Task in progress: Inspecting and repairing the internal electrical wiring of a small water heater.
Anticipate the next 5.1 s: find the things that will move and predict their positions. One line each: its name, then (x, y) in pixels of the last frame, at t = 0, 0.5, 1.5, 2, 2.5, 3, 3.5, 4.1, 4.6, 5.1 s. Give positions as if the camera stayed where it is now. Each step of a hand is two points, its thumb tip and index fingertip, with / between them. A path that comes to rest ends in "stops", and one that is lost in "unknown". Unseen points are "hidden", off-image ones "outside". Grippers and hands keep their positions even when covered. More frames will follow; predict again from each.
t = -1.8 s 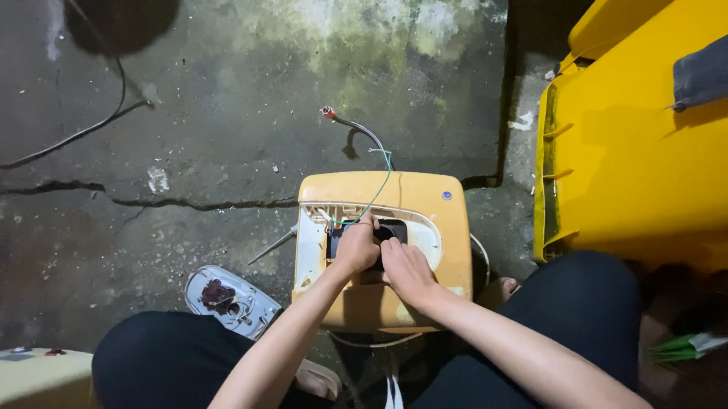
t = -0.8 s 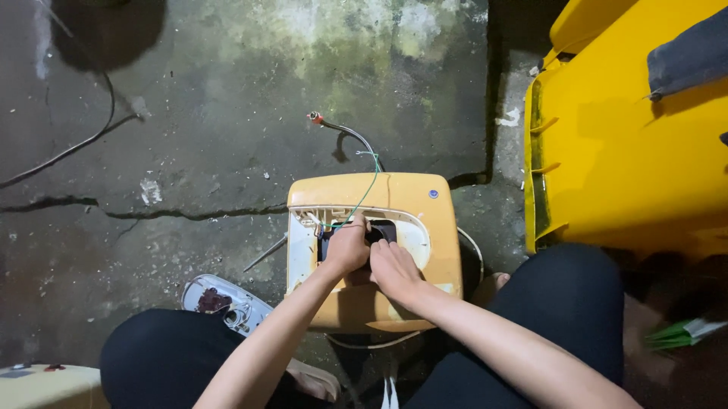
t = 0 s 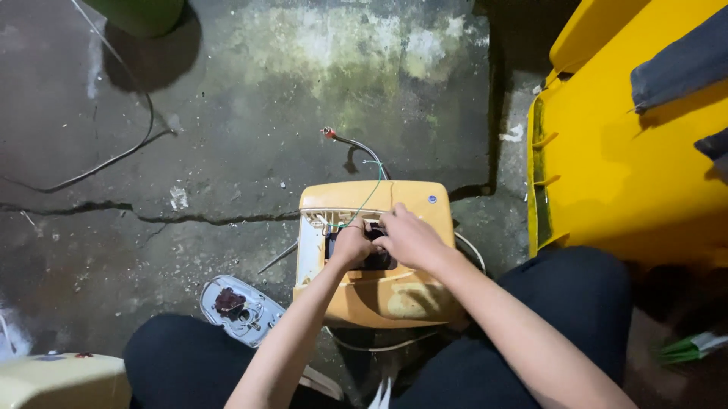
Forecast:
round black heating element flange with rubber gasket: (373, 236) (374, 240) (380, 245) (379, 248) (378, 247) (376, 245) (374, 244) (373, 251) stops
left hand: (381, 247)/(370, 234) (379, 246)/(367, 230) (378, 247)/(377, 251) (374, 253)/(374, 256) (374, 255)/(372, 254) (371, 256)/(372, 253) (373, 252)/(372, 248) (384, 259)/(370, 248) (335, 267)/(332, 254) (350, 258)/(347, 247)
right hand: (380, 243)/(386, 226) (427, 235)/(426, 232) (391, 244)/(394, 251) (387, 245)/(397, 250) (388, 250)/(395, 243) (386, 262)/(379, 250) (400, 253)/(380, 244) (380, 259)/(375, 237) (374, 265)/(373, 257) (378, 250)/(377, 242)

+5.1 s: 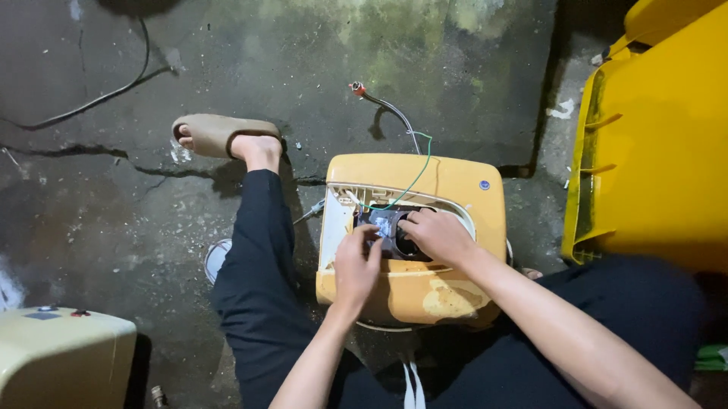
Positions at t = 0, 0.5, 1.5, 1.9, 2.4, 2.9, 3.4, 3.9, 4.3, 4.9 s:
left hand: (381, 243)/(379, 231) (386, 240)/(382, 226) (410, 246)/(398, 221) (408, 247)/(403, 223) (409, 247)/(410, 218) (403, 240)/(407, 218) (411, 241)/(406, 219) (409, 238)/(396, 224) (407, 238)/(394, 228) (400, 238)/(384, 228)
right hand: (408, 233)/(407, 225) (413, 228)/(407, 221) (413, 225)/(412, 225) (414, 227)/(413, 230) (417, 232)/(411, 232) (420, 225)/(413, 225) (418, 219)/(412, 217) (428, 233)/(429, 241) (423, 223)/(420, 229) (441, 215)/(436, 214)

